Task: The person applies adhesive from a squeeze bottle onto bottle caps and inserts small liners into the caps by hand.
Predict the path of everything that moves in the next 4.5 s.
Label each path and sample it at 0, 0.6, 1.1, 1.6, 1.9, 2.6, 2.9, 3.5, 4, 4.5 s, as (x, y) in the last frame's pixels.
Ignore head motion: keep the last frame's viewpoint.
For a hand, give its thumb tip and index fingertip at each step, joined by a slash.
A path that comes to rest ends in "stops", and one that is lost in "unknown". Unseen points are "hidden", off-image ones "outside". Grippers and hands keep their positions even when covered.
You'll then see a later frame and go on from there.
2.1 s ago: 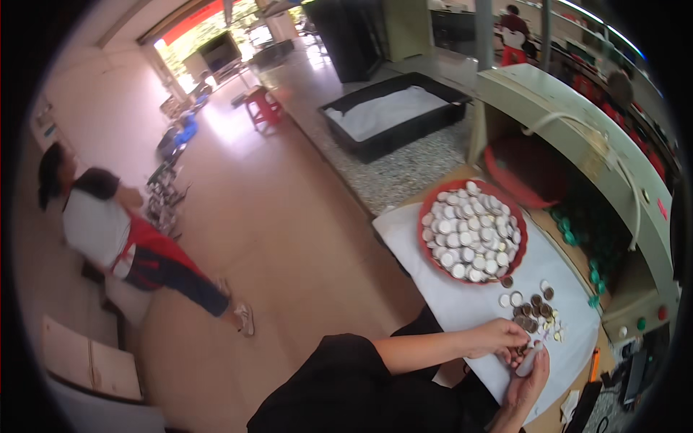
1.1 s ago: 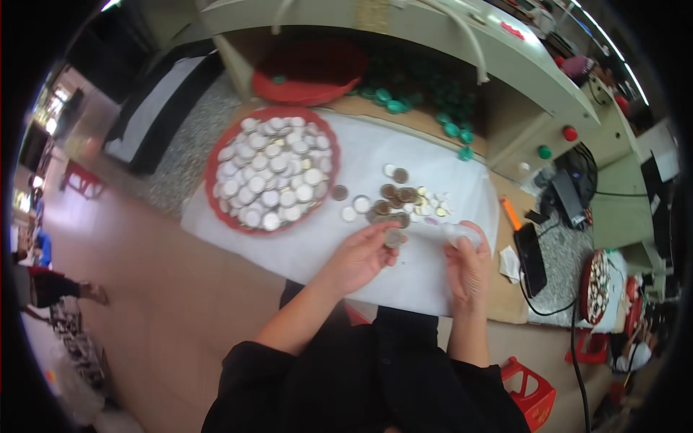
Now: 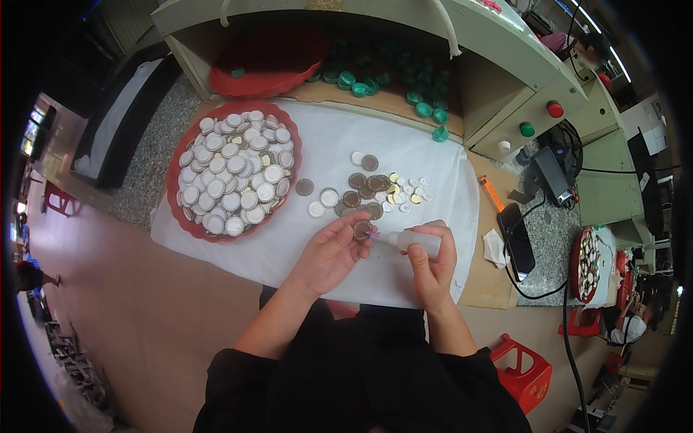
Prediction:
translucent glue squeeze bottle: (417, 242) (419, 243) (417, 253) (445, 232) (454, 222) (432, 198) (427, 195) (437, 202) (430, 206) (411, 237)
small gold liner disc: hidden hidden hidden hidden hidden hidden hidden hidden (417, 212) (376, 242)
right hand: (414, 246)/(418, 232) (413, 247)/(422, 231) (405, 257)/(419, 239) (442, 243)/(446, 222) (443, 233)/(455, 213) (423, 205)/(419, 196) (421, 203)/(418, 193) (425, 215)/(427, 205) (424, 218)/(426, 205) (385, 246)/(391, 234)

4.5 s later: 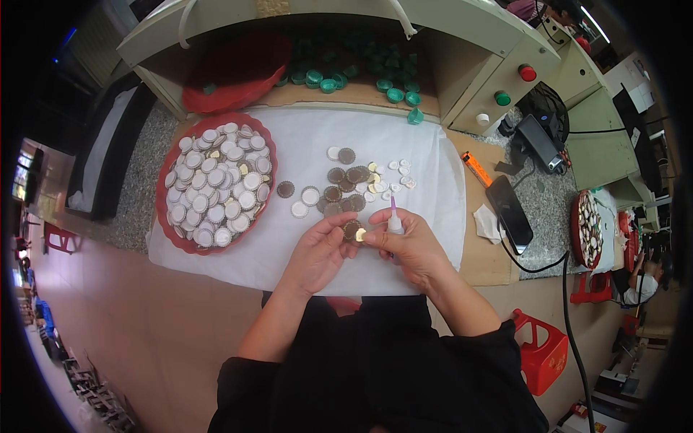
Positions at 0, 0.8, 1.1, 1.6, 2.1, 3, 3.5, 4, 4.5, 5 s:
translucent glue squeeze bottle: (395, 224) (388, 223) (387, 221) (384, 221) (379, 223) (384, 219) (387, 217) (390, 221) (391, 227) (391, 234)
small gold liner disc: (361, 234) (353, 235) (352, 232) (353, 232) (348, 225) (350, 224) (354, 224) (358, 225) (360, 229) (360, 232)
left hand: (337, 230)/(354, 217) (340, 232)/(359, 221) (343, 233)/(358, 217) (353, 239)/(356, 218) (346, 228)/(357, 223) (347, 229)/(356, 211) (353, 235)/(349, 214) (359, 238)/(358, 215) (358, 240)/(361, 224) (358, 245)/(363, 233)
right hand: (369, 237)/(375, 224) (363, 236)/(374, 226) (360, 234)/(364, 224) (360, 234)/(360, 231) (356, 231)/(360, 228) (363, 229)/(360, 223) (366, 224)/(364, 221) (367, 226)/(363, 224) (366, 233)/(364, 230) (366, 240)/(367, 238)

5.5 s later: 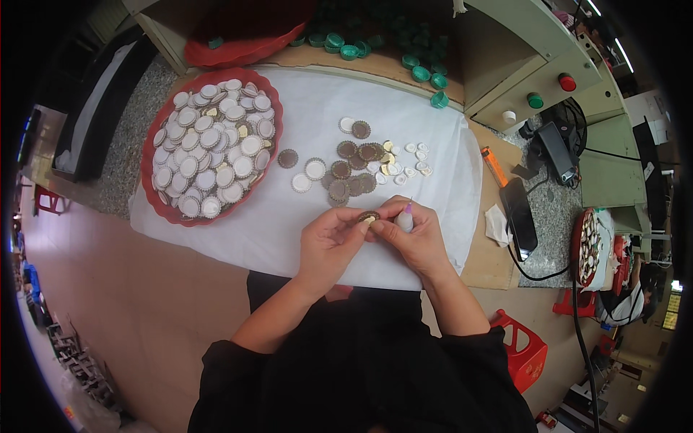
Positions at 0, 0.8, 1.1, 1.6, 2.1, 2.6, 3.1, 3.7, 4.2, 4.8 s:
translucent glue squeeze bottle: (405, 221) (403, 218) (398, 220) (393, 210) (398, 211) (398, 210) (401, 214) (418, 211) (413, 205) (436, 203)
crown bottle cap: (368, 218) (366, 214) (363, 214) (357, 207) (360, 207) (361, 207) (360, 214) (385, 210) (379, 204) (359, 191)
small gold liner disc: (369, 220) (364, 216) (362, 216) (356, 209) (360, 207) (361, 207) (360, 216) hidden hidden hidden
left hand: (366, 229)/(370, 215) (367, 221)/(366, 210) (359, 219)/(361, 214) (350, 206)/(358, 198) (346, 209)/(358, 194) (349, 209)/(358, 195) (364, 220)/(363, 210) (380, 215)/(383, 212) (383, 209)/(383, 212) (369, 197)/(371, 197)
right hand: (378, 224)/(378, 220) (378, 221)/(376, 210) (375, 224)/(371, 218) (370, 215)/(368, 215) (375, 212)/(370, 214) (376, 213)/(371, 216) (376, 219)/(372, 216) (392, 212)/(395, 215) (389, 208)/(393, 209) (415, 200)/(413, 187)

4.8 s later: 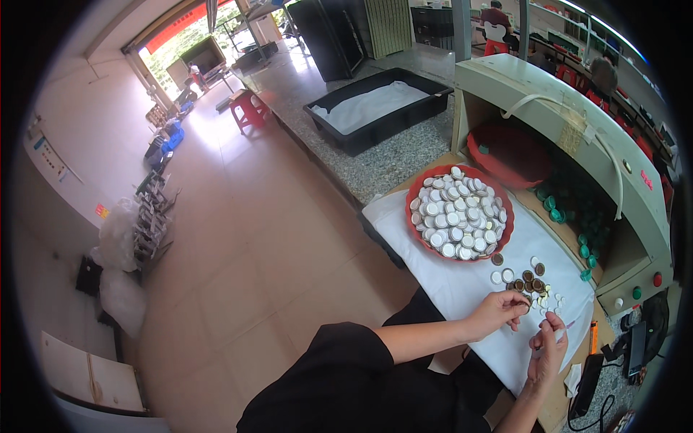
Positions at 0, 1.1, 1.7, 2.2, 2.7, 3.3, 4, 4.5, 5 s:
translucent glue squeeze bottle: (557, 334) hidden hidden hidden hidden (565, 348) (531, 332) (525, 324) (553, 331)
left hand: (527, 310)/(527, 312) (455, 241)/(458, 231) (490, 269)/(504, 261) (505, 293)/(512, 281) (507, 305)/(513, 287) (503, 293)/(509, 277) (505, 329)/(513, 312) (502, 310)/(510, 298) (508, 302)/(520, 304)
right hand: (548, 326)/(550, 319) outside unknown

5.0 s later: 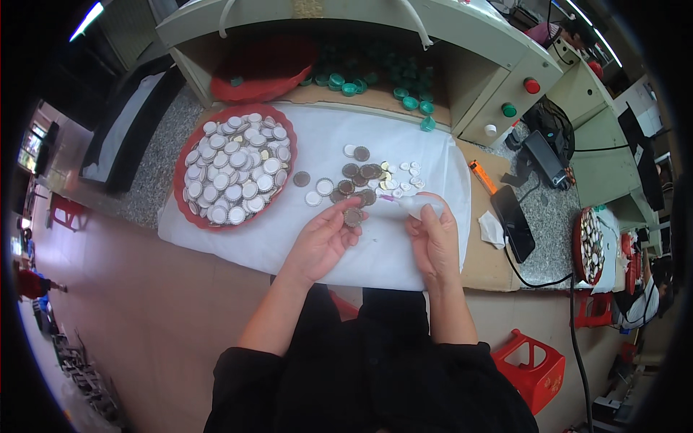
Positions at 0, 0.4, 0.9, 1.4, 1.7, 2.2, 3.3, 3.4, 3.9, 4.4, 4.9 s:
translucent glue squeeze bottle: (420, 207) (409, 224) (402, 225) (402, 224) (404, 225) (399, 233) (449, 187) (432, 192) (409, 195) (400, 210) (396, 219)
right hand: (424, 208)/(422, 197) (405, 226)/(411, 214) (394, 229)/(406, 215) (393, 227)/(405, 214) (397, 227)/(410, 215) (389, 239)/(404, 222) (437, 192)/(440, 183) (428, 196)/(421, 187) (408, 199)/(397, 192) (378, 215)/(371, 210) (371, 223)/(367, 220)

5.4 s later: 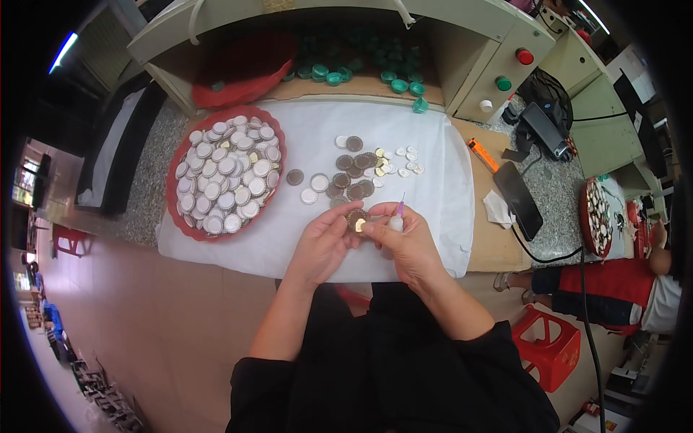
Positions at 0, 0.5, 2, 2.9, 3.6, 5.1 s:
translucent glue squeeze bottle: (396, 222) (393, 221) (394, 216) (370, 219) (364, 225) (423, 209)
crown bottle cap: (357, 220) (357, 222) (358, 215) (346, 220) (337, 226) hidden
white-topped crown bottle cap: (309, 196) (309, 196) (309, 196) (309, 196) (309, 196) (353, 214)
left hand: (344, 220)/(362, 206) (345, 221)/(364, 210) (355, 220)/(363, 207) (342, 221)/(346, 214) (338, 227)/(336, 222) (336, 209)/(357, 198)
right hand: (370, 227)/(371, 215) (369, 226)/(372, 215) (373, 220)/(370, 218) (357, 230)/(357, 227) (352, 234)/(352, 231) (415, 218)/(421, 197)

